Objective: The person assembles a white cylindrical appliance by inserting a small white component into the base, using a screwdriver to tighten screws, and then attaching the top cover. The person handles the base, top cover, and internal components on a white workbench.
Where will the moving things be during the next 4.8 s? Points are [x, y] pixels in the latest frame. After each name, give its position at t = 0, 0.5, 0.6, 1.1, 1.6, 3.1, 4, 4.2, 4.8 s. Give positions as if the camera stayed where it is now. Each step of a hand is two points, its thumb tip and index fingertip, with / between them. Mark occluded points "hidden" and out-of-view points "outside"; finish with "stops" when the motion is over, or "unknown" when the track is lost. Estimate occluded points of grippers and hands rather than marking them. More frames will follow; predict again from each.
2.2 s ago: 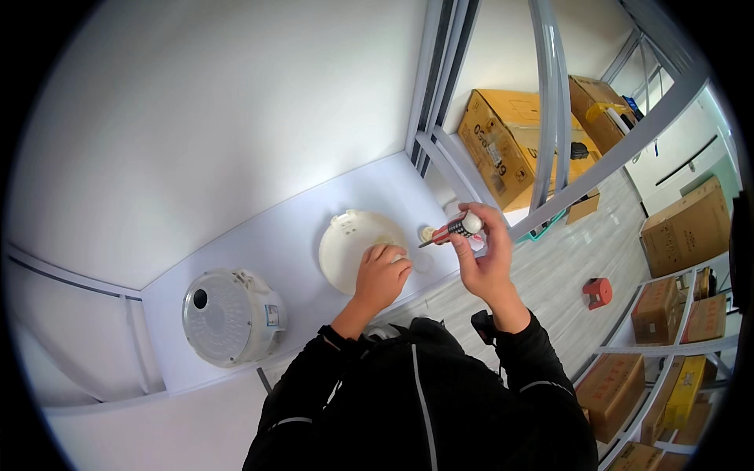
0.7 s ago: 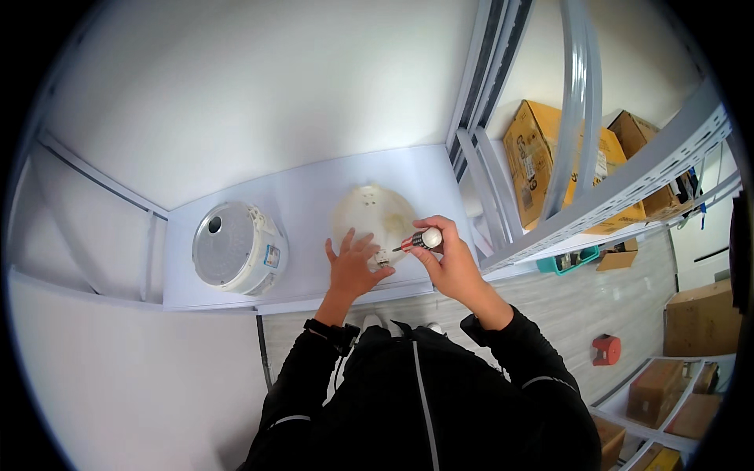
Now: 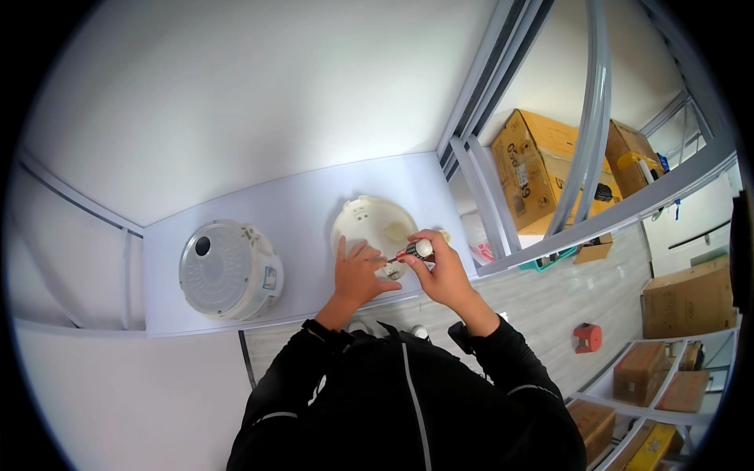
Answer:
left hand: [397, 287]/[385, 264] [400, 285]/[387, 264] [401, 284]/[388, 263] [403, 284]/[389, 263] [401, 283]/[388, 264] [403, 268]/[400, 264] stops
right hand: [406, 258]/[415, 238] [409, 259]/[417, 239] [409, 259]/[416, 239] [409, 261]/[415, 240] [410, 270]/[398, 244] [415, 253]/[414, 235] [411, 265]/[412, 245] [406, 265]/[413, 246] [399, 261]/[410, 235]

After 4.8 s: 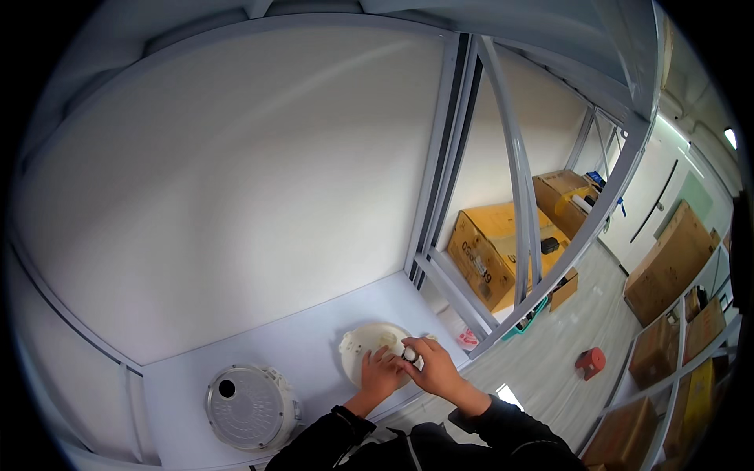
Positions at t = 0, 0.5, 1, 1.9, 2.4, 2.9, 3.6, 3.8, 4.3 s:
red, black and white screwdriver: [408, 354] [415, 355] [414, 353] [463, 337] [478, 338] [476, 340] [466, 337] [463, 339] [451, 342]
left hand: [403, 369]/[400, 363] [405, 372]/[403, 364] [400, 374]/[399, 367] [407, 367]/[401, 363] [422, 369]/[421, 368] [424, 368]/[424, 366] [413, 387]/[403, 366] [408, 373]/[390, 362] [403, 363]/[382, 355]
right hand: [403, 365]/[406, 342] [407, 361]/[409, 337] [408, 362]/[409, 330] [460, 345]/[468, 322] [478, 345]/[482, 323] [477, 347]/[479, 328] [467, 346]/[476, 320] [464, 347]/[472, 319] [450, 347]/[455, 330]

